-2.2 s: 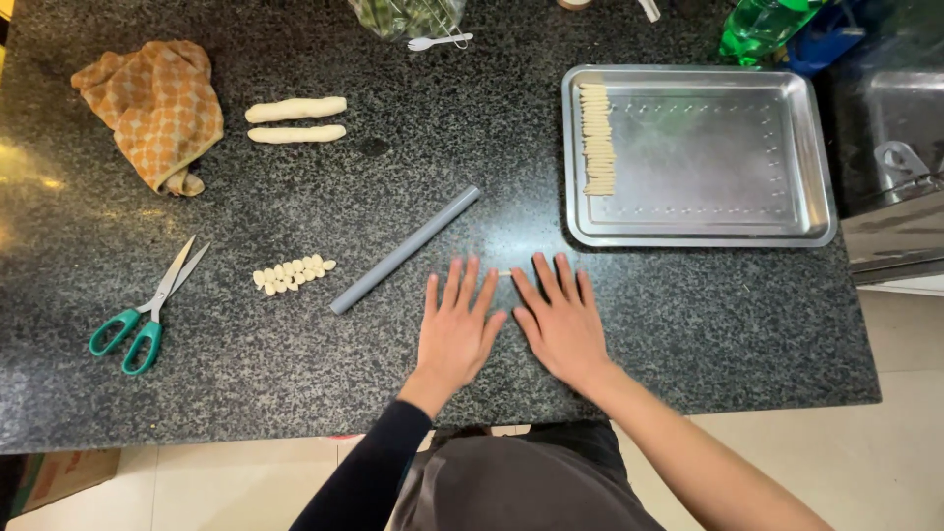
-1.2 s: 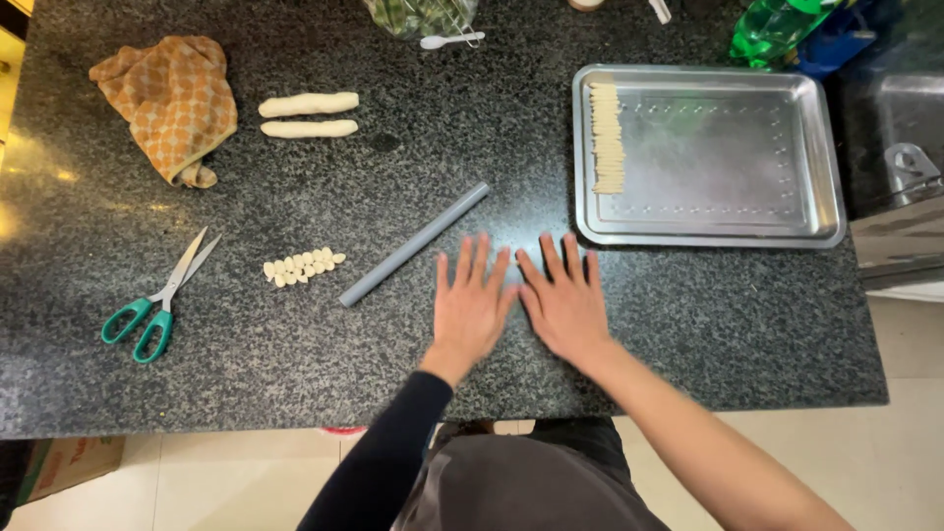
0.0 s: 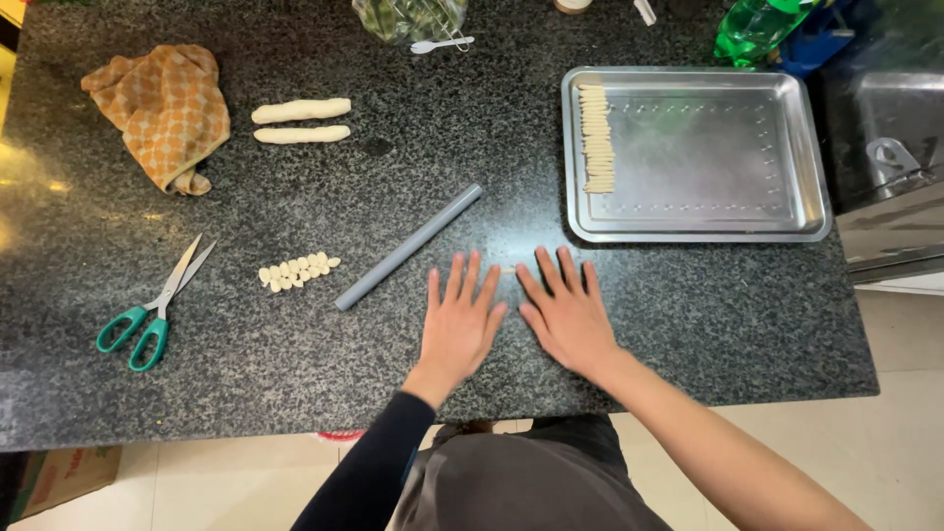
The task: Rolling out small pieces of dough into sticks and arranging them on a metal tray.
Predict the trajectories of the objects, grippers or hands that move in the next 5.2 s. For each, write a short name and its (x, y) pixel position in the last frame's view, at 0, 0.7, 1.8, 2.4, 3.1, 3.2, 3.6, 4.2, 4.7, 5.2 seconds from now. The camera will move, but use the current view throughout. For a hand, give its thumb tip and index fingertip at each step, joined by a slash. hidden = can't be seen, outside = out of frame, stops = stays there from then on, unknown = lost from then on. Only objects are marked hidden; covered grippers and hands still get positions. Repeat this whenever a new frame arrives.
thin dough stick: (507, 268) (513, 276) (619, 184) (618, 183) (615, 187) (615, 187) hidden hidden hidden hidden
left hand: (502, 306)/(493, 266) (499, 282)/(498, 275) (603, 187)/(600, 179) (602, 184)/(598, 175) (603, 209)/(600, 184) (599, 208)/(593, 182) (506, 215)/(498, 197) (233, 297)/(234, 269) (241, 296)/(241, 269) (235, 306)/(236, 296)
right hand: (523, 308)/(522, 266) (527, 279)/(530, 275) (638, 187)/(640, 185) (636, 186)/(639, 181) (642, 207)/(639, 188) (643, 199)/(642, 182) (571, 177)/(568, 158) (329, 254)/(321, 241) (306, 284)/(301, 272) (310, 289)/(300, 272)

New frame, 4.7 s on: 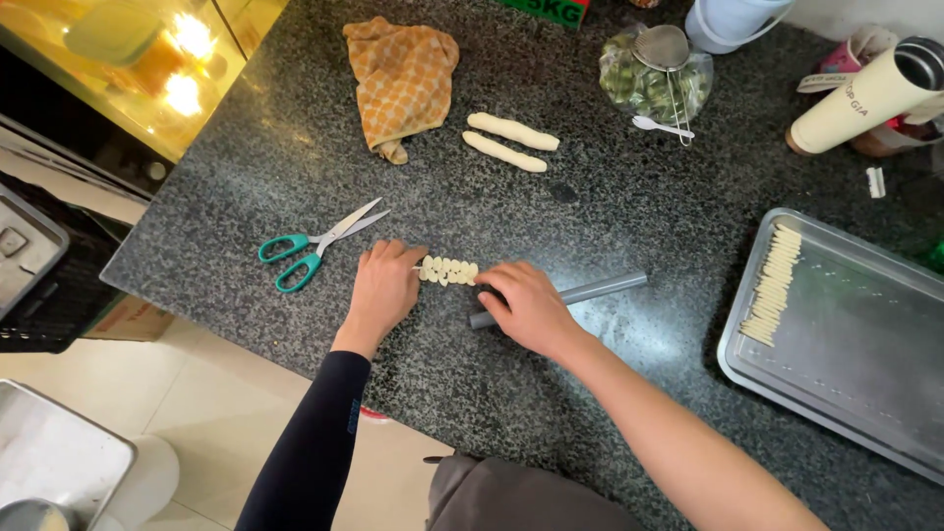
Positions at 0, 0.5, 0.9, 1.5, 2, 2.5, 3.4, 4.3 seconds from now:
small dough piece: (422, 268) (413, 276) (417, 273) (424, 268) (598, 286) (630, 286) (626, 322) (629, 330)
left hand: (412, 274)/(424, 251) (403, 280)/(407, 271) (406, 275)/(409, 269) (429, 277)/(424, 253) (597, 289)/(599, 252) (631, 287)/(629, 255) (620, 315)/(627, 297) (618, 359)/(626, 326)
right hand: (483, 297)/(480, 283) (484, 303)/(480, 282) (434, 304)/(416, 270) (457, 272)/(455, 254) (606, 282)/(597, 268) (634, 295)/(628, 296) (670, 318)/(664, 309) (635, 364)/(644, 330)

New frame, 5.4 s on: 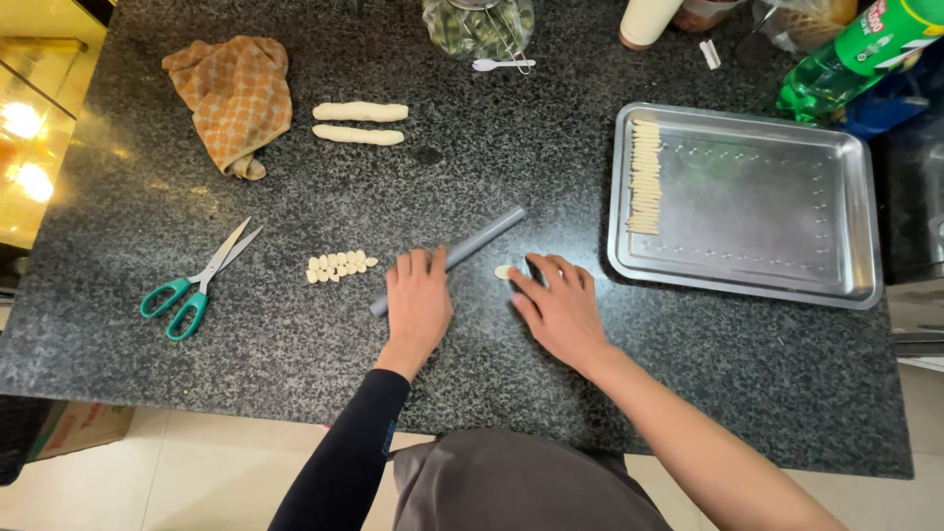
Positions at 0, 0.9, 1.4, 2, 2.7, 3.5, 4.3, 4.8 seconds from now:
gray rolling pin: (448, 261) (488, 267) (492, 263) (487, 264) (486, 282) (430, 239) stops
left hand: (438, 283)/(438, 247) (493, 251)/(475, 210) (489, 234)/(477, 192) (481, 277)/(479, 237) (483, 282)/(480, 244) (496, 314)/(499, 278) (506, 288)/(502, 254) (504, 293)/(499, 264)
right hand: (518, 301)/(513, 274) (522, 244)/(532, 211) (518, 224)/(536, 181) (527, 267)/(529, 252) (524, 272)/(528, 236) (520, 315)/(511, 281) (519, 291)/(515, 263) (515, 298)/(510, 269)

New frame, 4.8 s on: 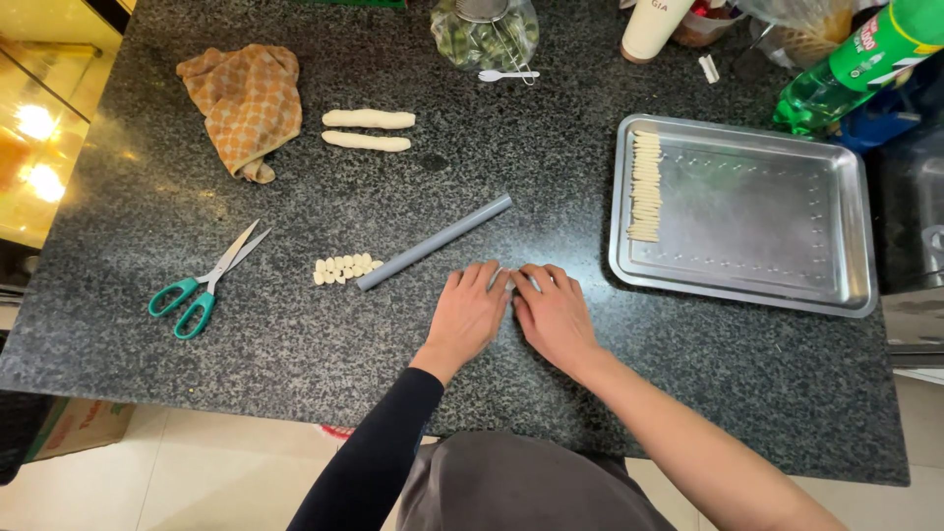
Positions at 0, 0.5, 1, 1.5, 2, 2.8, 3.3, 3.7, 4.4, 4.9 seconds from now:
small dough piece: (509, 279) (509, 273) (509, 276) (510, 279) (510, 280) (510, 284) (511, 287) (511, 293) (512, 294) (519, 299)
left hand: (507, 299)/(504, 270) (502, 304)/(501, 272) (502, 308)/(502, 276) (503, 312)/(503, 280) (504, 317)/(502, 282) (502, 319)/(501, 286) (504, 322)/(502, 290) (505, 325)/(503, 291) (503, 296)/(503, 292) (521, 333)/(516, 296)
right hand: (519, 303)/(514, 274) (520, 310)/(515, 278) (517, 314)/(514, 283) (517, 316)/(514, 285) (519, 320)/(515, 287) (514, 324)/(513, 290) (517, 327)/(513, 295) (518, 329)/(514, 296) (521, 300)/(523, 293) (525, 335)/(524, 298)

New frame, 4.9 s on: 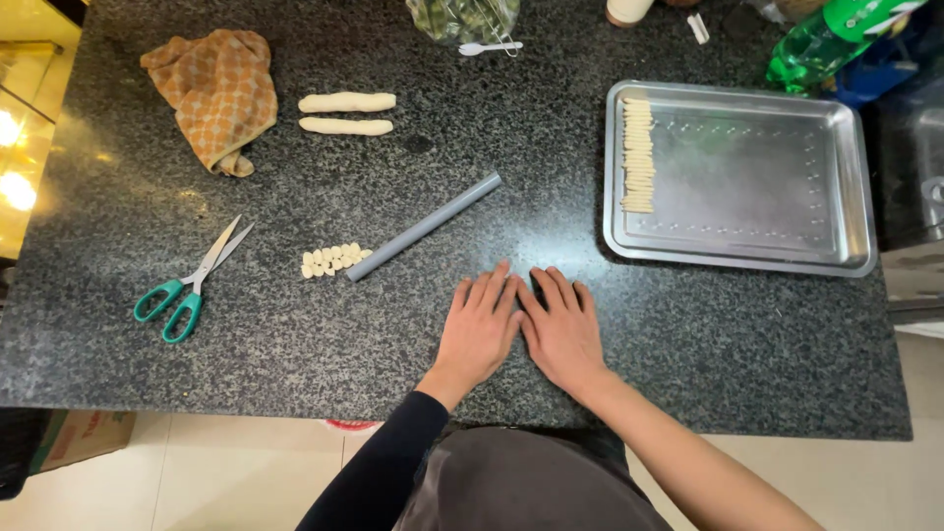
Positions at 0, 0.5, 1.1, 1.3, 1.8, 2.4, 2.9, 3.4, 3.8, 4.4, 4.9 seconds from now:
small dough piece: (515, 280) (506, 272) (510, 269) (511, 255) (511, 257) (509, 256) (513, 259) (508, 265) (514, 267) stops
left hand: (519, 315)/(512, 277) (517, 313)/(507, 271) (523, 312)/(513, 269) (519, 278)/(507, 238) (507, 281)/(501, 243) (515, 281)/(503, 241) (509, 283)/(503, 245) (524, 295)/(515, 255) (508, 305)/(504, 265) (507, 289)/(499, 250) (497, 279)/(491, 247)
right hand: (523, 317)/(520, 279) (521, 315)/(523, 274) (521, 314)/(520, 271) (519, 280)/(517, 240) (517, 282)/(522, 242) (516, 281)/(514, 242) (522, 282)/(525, 243) (524, 297)/(525, 257) (524, 308)/(526, 267) (524, 288)/(526, 250) (538, 283)/(542, 254)

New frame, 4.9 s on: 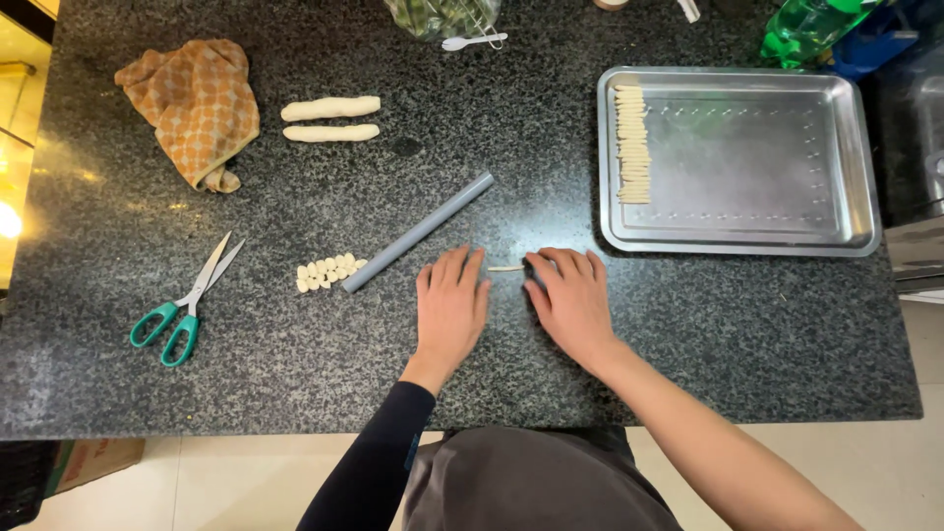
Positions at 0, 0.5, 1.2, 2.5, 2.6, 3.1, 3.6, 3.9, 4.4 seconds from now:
small dough piece: (504, 268) (517, 265) (657, 209) (663, 190) (662, 192) hidden hidden hidden hidden
left hand: (486, 284)/(479, 252) (500, 268)/(498, 258) (636, 209)/(634, 204) (647, 208)/(642, 188) (644, 209)/(637, 185) (531, 228)/(518, 200) (292, 291)/(284, 272) (291, 316)/(280, 290) (277, 313)/(275, 289)
right hand: (529, 286)/(530, 256) (533, 267)/(535, 263) (676, 216)/(679, 211) (681, 212)/(677, 194) (681, 212)/(678, 194) (604, 192)/(598, 175) (401, 258)/(392, 238) (363, 287)/(354, 266) (324, 308)/(301, 286)

